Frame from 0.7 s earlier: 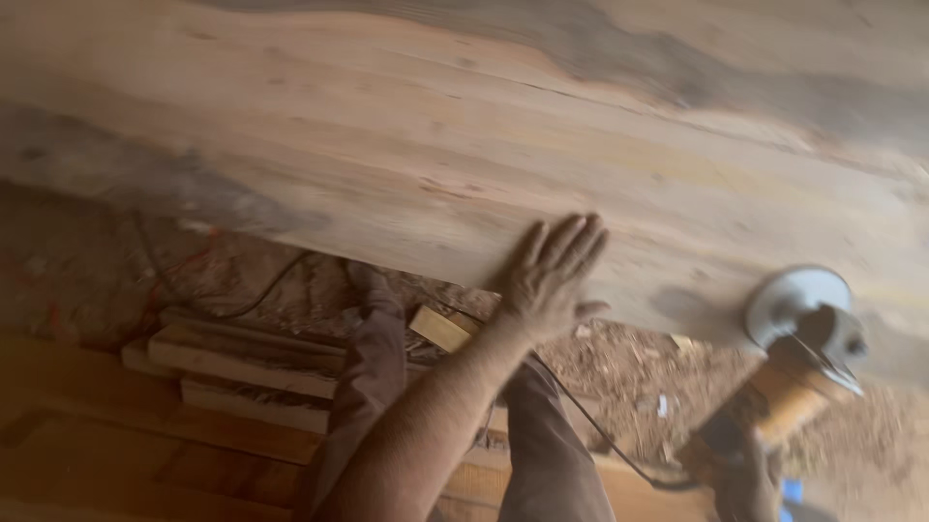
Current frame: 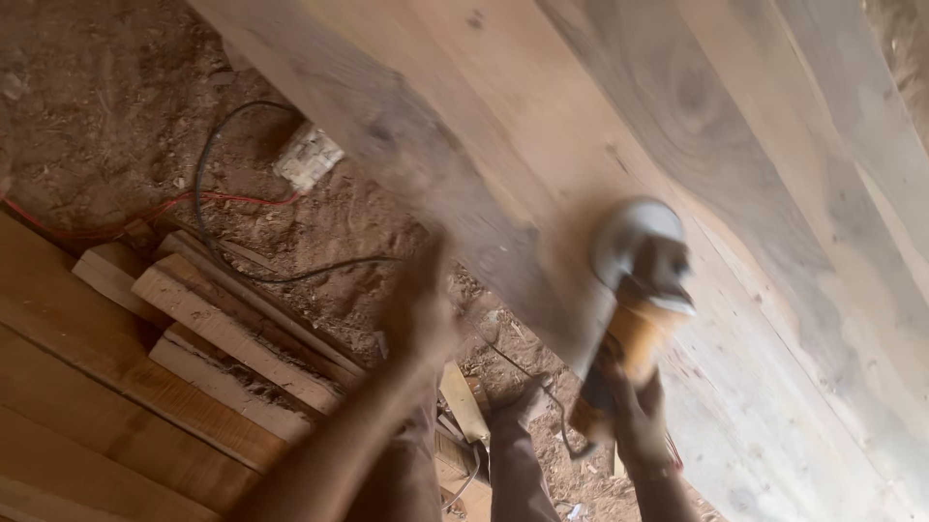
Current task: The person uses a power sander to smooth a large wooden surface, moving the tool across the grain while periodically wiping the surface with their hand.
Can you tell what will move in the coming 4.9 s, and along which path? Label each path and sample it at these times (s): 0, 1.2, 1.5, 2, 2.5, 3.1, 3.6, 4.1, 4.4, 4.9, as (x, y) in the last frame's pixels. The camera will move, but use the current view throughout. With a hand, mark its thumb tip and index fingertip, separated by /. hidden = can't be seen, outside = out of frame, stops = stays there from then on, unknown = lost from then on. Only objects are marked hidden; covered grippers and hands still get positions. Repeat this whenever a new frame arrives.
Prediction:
orange power sander with grey disc: (644, 309) (554, 282) (611, 348) (702, 461) outside (686, 317) (487, 129) (620, 324) (672, 402) (765, 508)
left hand: (491, 302)/(459, 247) (574, 328)/(545, 290) (636, 394)/(601, 354) (741, 515)/(702, 458) (688, 387)/(713, 322) (581, 388)/(575, 302) (515, 163)/(482, 157) (656, 368)/(615, 337) (713, 451)/(672, 411) outside/(752, 512)
right hand: (614, 372)/(621, 352) (546, 360)/(573, 324) (602, 417)/(628, 378) (677, 515)/(694, 488) outside (654, 371)/(659, 355) (484, 223)/(529, 176) (603, 394)/(628, 363) (651, 461)/(667, 439) outside

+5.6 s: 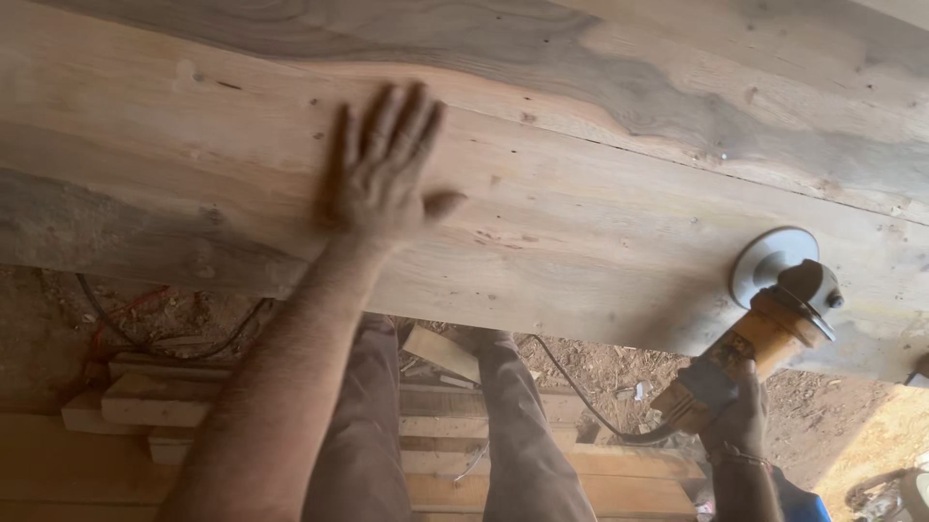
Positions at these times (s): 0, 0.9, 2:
orange power sander with grey disc: (777, 322) outside (376, 229)
left hand: (467, 201)/(435, 103) outside/(94, 213) (399, 274)/(385, 255)
right hand: (751, 366)/(731, 352) (9, 207)/(109, 151) (385, 304)/(418, 258)

